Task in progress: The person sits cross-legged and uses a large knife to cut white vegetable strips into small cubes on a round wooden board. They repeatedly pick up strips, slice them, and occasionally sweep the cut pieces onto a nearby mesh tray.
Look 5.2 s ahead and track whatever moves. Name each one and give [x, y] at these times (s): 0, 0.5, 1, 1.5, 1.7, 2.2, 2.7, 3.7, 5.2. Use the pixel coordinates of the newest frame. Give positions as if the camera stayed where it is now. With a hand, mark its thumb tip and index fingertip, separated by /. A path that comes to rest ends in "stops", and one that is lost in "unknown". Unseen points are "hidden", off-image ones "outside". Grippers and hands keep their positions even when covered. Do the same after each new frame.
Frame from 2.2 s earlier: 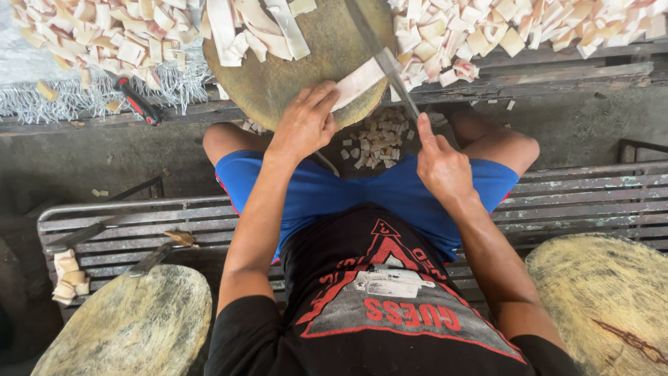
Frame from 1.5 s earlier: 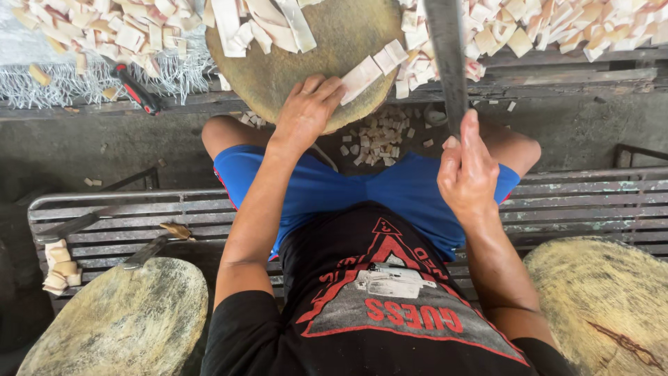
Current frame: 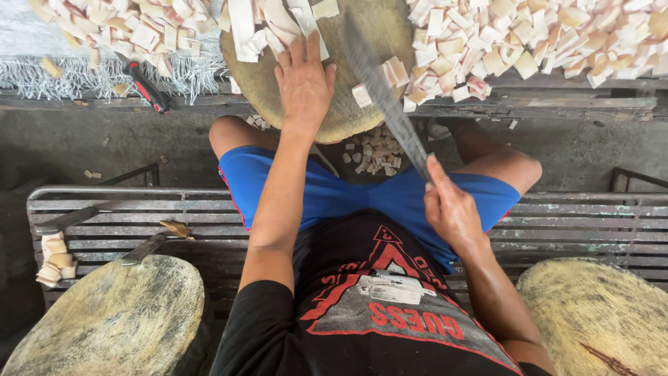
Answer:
large steel knife: [388, 102] [446, 64] [429, 81] [388, 78] [434, 75] [417, 75] [371, 97] [374, 85] [470, 68]
long white strip: [308, 23] [303, 12] [329, 105] [347, 88] [347, 92] [348, 92] [345, 91] hidden hidden
white strip: hidden hidden [289, 41] [289, 41] [289, 41] [289, 41] [289, 41] [289, 41] [367, 95]
left hand: [325, 66]/[308, 30] [317, 36]/[307, 12] [304, 126]/[304, 113] [316, 107]/[319, 93] [325, 105]/[327, 92] [328, 98]/[331, 88] [334, 98]/[327, 88] [292, 66]/[281, 56] [357, 110]/[358, 88]
right hand: [430, 187]/[435, 155] [461, 144]/[472, 111] [450, 161]/[461, 126] [428, 170]/[431, 136] [446, 166]/[458, 136] [433, 165]/[442, 134] [415, 170]/[415, 139] [416, 173]/[418, 142] [454, 161]/[476, 137]

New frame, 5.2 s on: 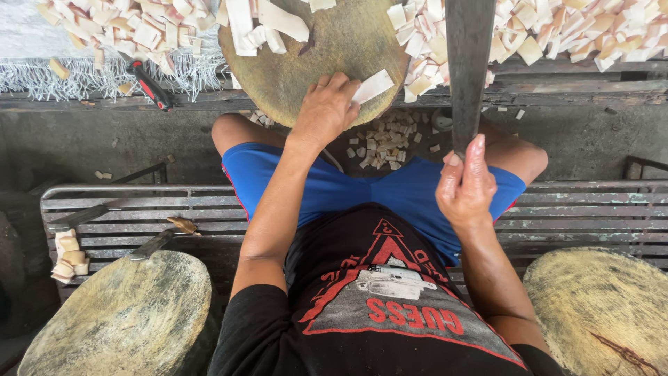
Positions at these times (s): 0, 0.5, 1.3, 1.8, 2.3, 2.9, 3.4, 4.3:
large steel knife: [469, 63] [424, 66] [421, 71] [415, 73] [369, 99] [422, 44] [426, 62] [393, 67]
white strip: [365, 91] [349, 100] [350, 97] [349, 99] hidden hidden hidden hidden
curved white strip: [283, 20] [283, 20] [283, 20] [283, 20] [283, 20] outside [377, 83] [359, 97]
left hand: [355, 106]/[356, 84] [326, 129]/[328, 98] [341, 118]/[341, 100] [342, 119]/[337, 99] [286, 52]/[277, 37] [310, 9]/[300, 2] [357, 109]/[361, 89] [348, 117]/[348, 100]
right hand: [453, 158]/[475, 134] [435, 160]/[445, 131] [436, 164]/[449, 135] [428, 167]/[440, 141] [420, 186]/[422, 156] [452, 128]/[459, 95] [448, 151]/[460, 118] [429, 157]/[434, 123]

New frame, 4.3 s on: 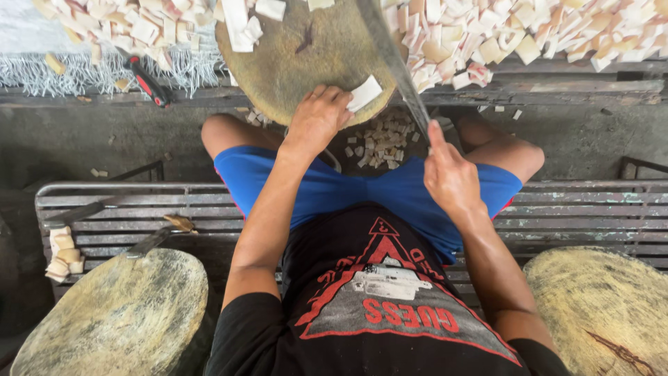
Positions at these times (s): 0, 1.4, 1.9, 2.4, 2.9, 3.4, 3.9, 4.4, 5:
large steel knife: [396, 65] [382, 71] [425, 37] [440, 51] [441, 56] [443, 57] [439, 63] [392, 72] [351, 112]
wide white strip: [236, 22] [240, 6] [294, 5] [363, 88] [367, 91] [362, 92] [362, 97] [354, 107] hidden
left hand: [350, 116]/[350, 98] [255, 30]/[226, 6] [291, 40]/[276, 17] [347, 116]/[339, 94] [347, 111]/[343, 102] [356, 110]/[349, 97] [357, 117]/[348, 102] [352, 126]/[338, 104] [338, 140]/[336, 130]
right hand: [432, 156]/[437, 122] [425, 149]/[423, 117] [448, 126]/[458, 90] [454, 149]/[471, 119] [454, 154]/[468, 123] [443, 154]/[459, 125] [439, 159]/[451, 128] [423, 167]/[426, 138] [424, 170]/[414, 142]

